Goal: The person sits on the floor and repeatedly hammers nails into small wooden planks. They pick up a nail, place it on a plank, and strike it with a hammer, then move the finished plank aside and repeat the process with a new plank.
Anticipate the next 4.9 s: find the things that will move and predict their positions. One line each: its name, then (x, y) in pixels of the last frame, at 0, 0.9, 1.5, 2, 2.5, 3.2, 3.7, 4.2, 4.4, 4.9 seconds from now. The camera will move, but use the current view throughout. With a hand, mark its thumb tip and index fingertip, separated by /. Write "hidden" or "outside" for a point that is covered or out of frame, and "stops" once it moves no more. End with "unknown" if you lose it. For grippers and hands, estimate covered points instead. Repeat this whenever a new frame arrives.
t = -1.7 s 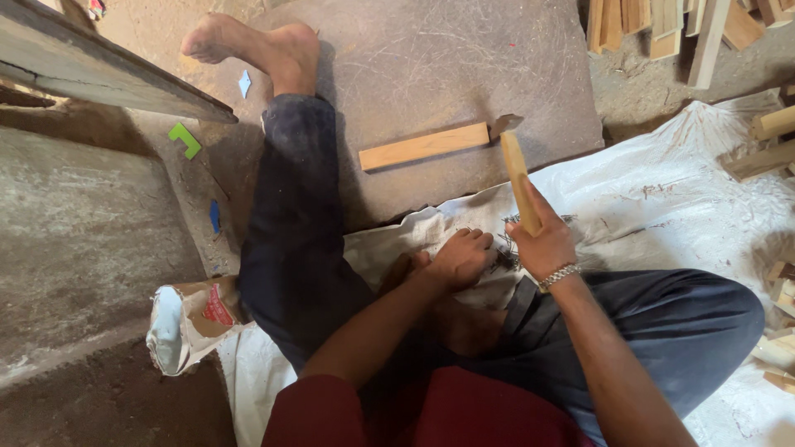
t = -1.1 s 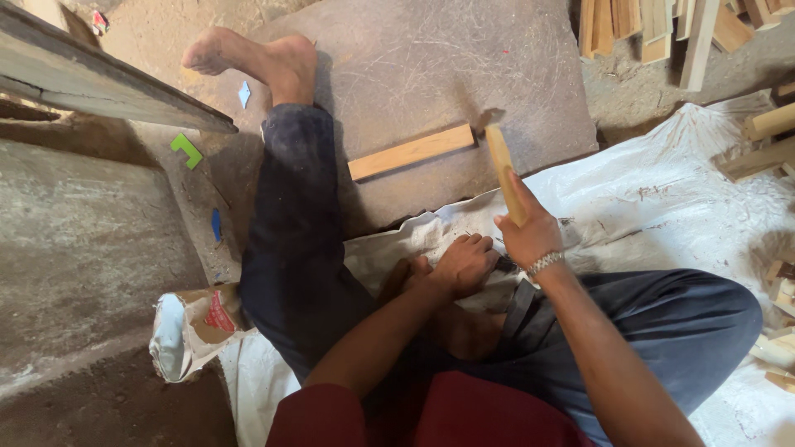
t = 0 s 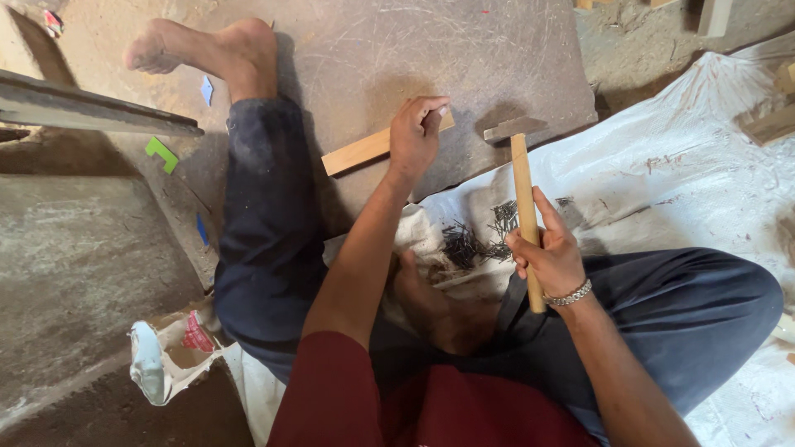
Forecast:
hammer with wooden handle: (525, 205) (490, 149) (485, 142) (518, 145) (514, 190) (516, 196) (470, 176) (477, 178) (514, 212) (521, 220)
small light wooden plank: (385, 142) (385, 142) (385, 142) (385, 142) (385, 142) (393, 147) (368, 157) stops
small dark nail: hidden hidden hidden hidden hidden hidden hidden hidden (460, 232) (427, 171)
left hand: (442, 109)/(445, 102) (438, 120)/(423, 77) (438, 124)/(408, 72) (426, 125)/(404, 73) (434, 135)/(431, 100) (344, 161)/(319, 155) (474, 269)/(479, 261) (476, 257)/(471, 253) (465, 233)/(458, 232) (430, 172)/(431, 165)
right hand: (509, 241)/(536, 190) (487, 209)/(499, 161) (479, 201)/(489, 152) (489, 200)/(500, 173) (507, 242)/(525, 194) (504, 244)/(526, 198) (471, 225)/(478, 175) (469, 221)/(483, 164) (497, 249)/(521, 192) (507, 255)/(530, 202)

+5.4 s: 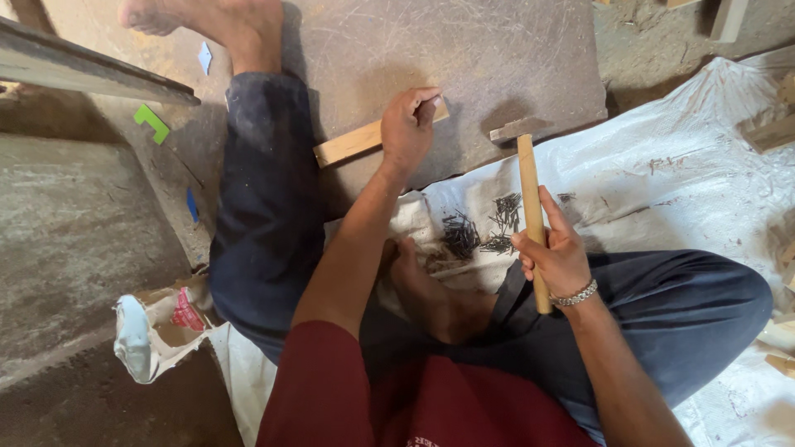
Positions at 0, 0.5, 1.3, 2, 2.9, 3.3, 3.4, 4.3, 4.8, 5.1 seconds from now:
hammer with wooden handle: (530, 205) (528, 202) (485, 129) (481, 131) (540, 195) (538, 175) (531, 174) (533, 189) (541, 204) (534, 209)
small light wooden plank: (378, 133) (378, 133) (378, 133) (378, 133) (514, 62) hidden hidden hidden hidden hidden
small wooden plank with streaked grain: hidden hidden hidden hidden outside outside outside outside (502, 96) (387, 159)
left hand: (436, 100)/(436, 93) (437, 102)/(436, 93) (437, 107)/(411, 63) (422, 111)/(396, 63) (501, 98)/(507, 78) outside outside outside (402, 99)/(411, 88) (422, 179)/(428, 169)
right hand: (514, 239)/(542, 189) (511, 234)/(542, 180) (478, 186)/(490, 141) (469, 182)/(486, 139) (531, 217)/(544, 177) (525, 213)/(513, 202) (520, 215)/(513, 199) (531, 212)/(538, 171) (533, 222)/(549, 180) (519, 229)/(549, 182)

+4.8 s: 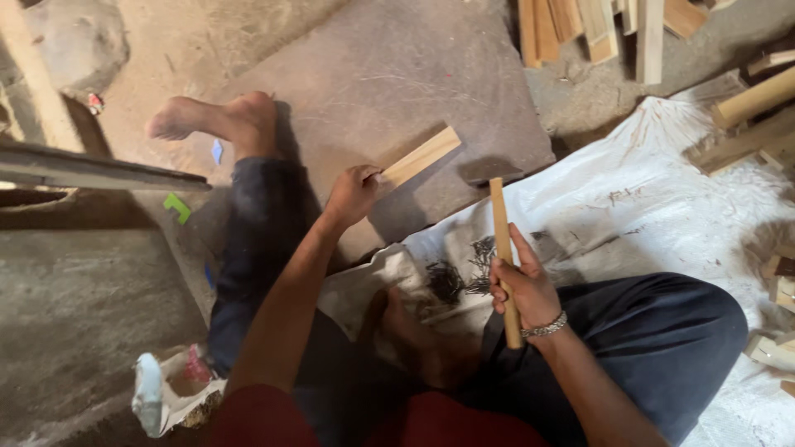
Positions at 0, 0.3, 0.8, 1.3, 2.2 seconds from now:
hammer with wooden handle: (503, 246) (498, 251) (452, 216) (482, 253) (486, 250)
small wooden plank with streaked grain: (411, 164) (325, 219) stops
left hand: (375, 173)/(382, 164) (401, 236)/(404, 227) (457, 307)/(459, 302) (458, 307)/(459, 303) (424, 242)/(429, 232)
right hand: (495, 262)/(508, 224) (487, 270)/(507, 226) (454, 256)/(466, 207) (472, 282)/(492, 236) (473, 279)/(492, 233)

